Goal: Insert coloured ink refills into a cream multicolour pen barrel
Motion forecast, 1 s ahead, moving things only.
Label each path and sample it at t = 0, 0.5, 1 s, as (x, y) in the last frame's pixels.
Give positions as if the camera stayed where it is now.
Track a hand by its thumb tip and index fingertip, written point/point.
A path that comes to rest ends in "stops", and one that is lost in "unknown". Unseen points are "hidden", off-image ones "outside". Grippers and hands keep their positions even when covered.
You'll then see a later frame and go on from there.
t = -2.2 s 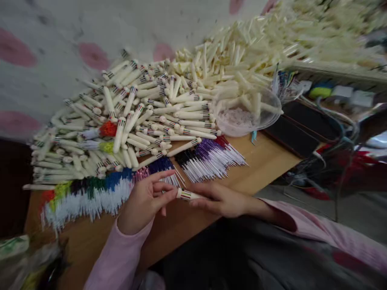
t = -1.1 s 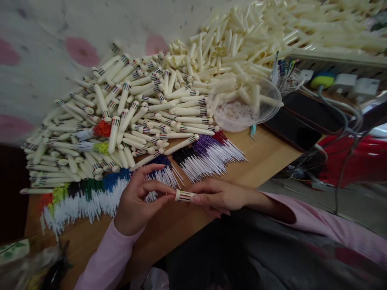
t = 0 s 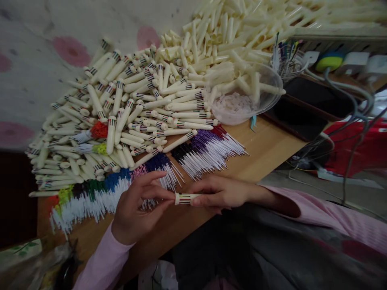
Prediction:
left hand: (171, 197)/(166, 172) (172, 193)/(160, 167) (179, 199)/(168, 171)

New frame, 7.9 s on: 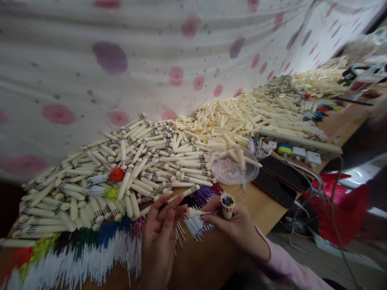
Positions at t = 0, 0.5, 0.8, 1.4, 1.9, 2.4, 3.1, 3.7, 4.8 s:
cream multicolour pen barrel with refills: (228, 206) (226, 216) (228, 221) (225, 220) (219, 217) (216, 237) (221, 216) (221, 220) (216, 235)
cream pen end cap with stem: (192, 213) (192, 214) (192, 218) (193, 221) (194, 221) (194, 221) (196, 221) (196, 224) (196, 237)
left hand: (170, 207)/(166, 197) (181, 217)/(175, 210) (180, 222)/(184, 224) (180, 221)/(171, 215) (183, 220)/(172, 209) (183, 218)/(170, 211) (182, 217)/(172, 203) (187, 220)/(188, 239) (188, 233)/(192, 253)
right hand: (201, 217)/(202, 215) (201, 216)/(201, 215) (202, 218)/(202, 217) (203, 217)/(203, 224) (199, 220)/(202, 228) (197, 223)/(199, 229) (199, 216)/(209, 238) (199, 220)/(209, 239) (198, 238)/(210, 248)

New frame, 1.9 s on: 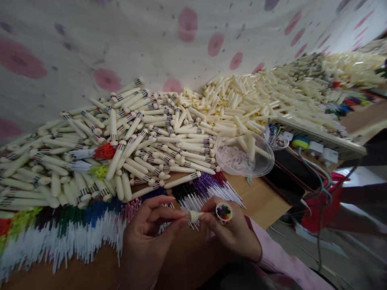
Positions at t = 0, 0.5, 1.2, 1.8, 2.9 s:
cream multicolour pen barrel with refills: (224, 213) (219, 237) (228, 213) (225, 216) (219, 234)
cream pen end cap with stem: (195, 216) (194, 216) (197, 215) (196, 217) (195, 233)
left hand: (182, 213)/(169, 200) (182, 211)/(167, 202) (181, 212)/(171, 194) (187, 214)/(186, 234) (186, 228)/(189, 249)
right hand: (200, 215)/(202, 222) (198, 218)/(198, 223) (201, 211)/(209, 234) (200, 214)/(208, 234) (199, 237)/(209, 243)

